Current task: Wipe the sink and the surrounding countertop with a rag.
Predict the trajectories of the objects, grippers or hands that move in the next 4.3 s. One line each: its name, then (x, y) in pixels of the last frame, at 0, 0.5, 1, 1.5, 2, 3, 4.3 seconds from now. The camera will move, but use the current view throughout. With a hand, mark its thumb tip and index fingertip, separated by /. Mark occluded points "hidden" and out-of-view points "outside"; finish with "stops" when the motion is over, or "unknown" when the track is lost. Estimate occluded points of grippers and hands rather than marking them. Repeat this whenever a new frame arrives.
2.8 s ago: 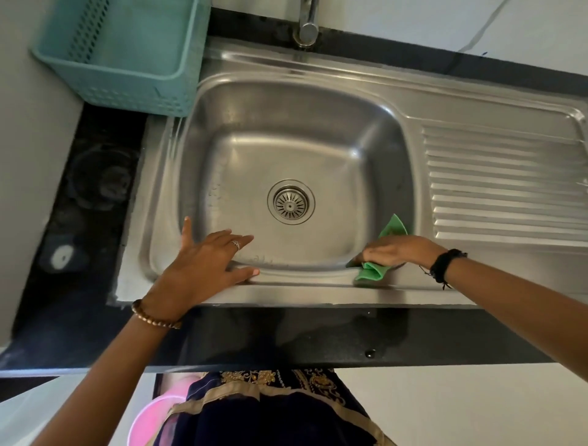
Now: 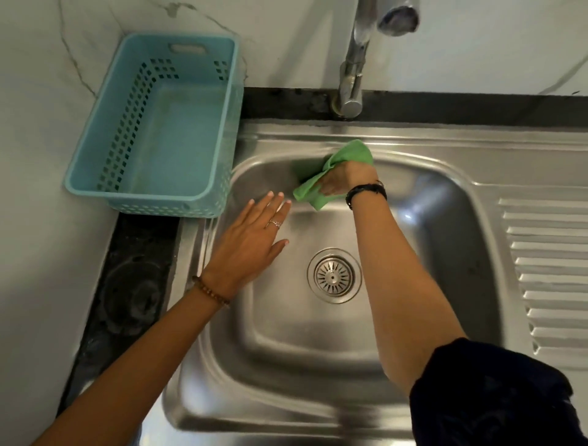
green cleaning cloth: (333, 172) (337, 194) (344, 225) (354, 271) (318, 261) (344, 251) (178, 140)
left hand: (288, 234)/(288, 192) (284, 216)/(291, 166) (316, 235)/(294, 190) (345, 238)/(387, 252) (288, 228)/(317, 241) (284, 212)/(297, 192) (138, 159)/(149, 145)

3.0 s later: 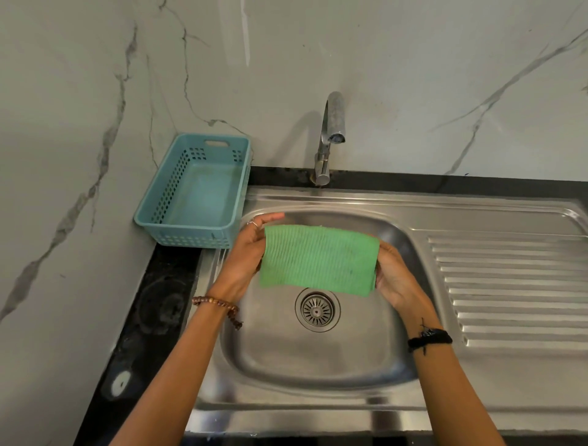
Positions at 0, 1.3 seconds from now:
green cleaning cloth: (319, 259) (206, 196)
left hand: (280, 233)/(289, 218) (179, 207)/(186, 199)
right hand: (355, 240)/(347, 239) (221, 160)/(210, 141)

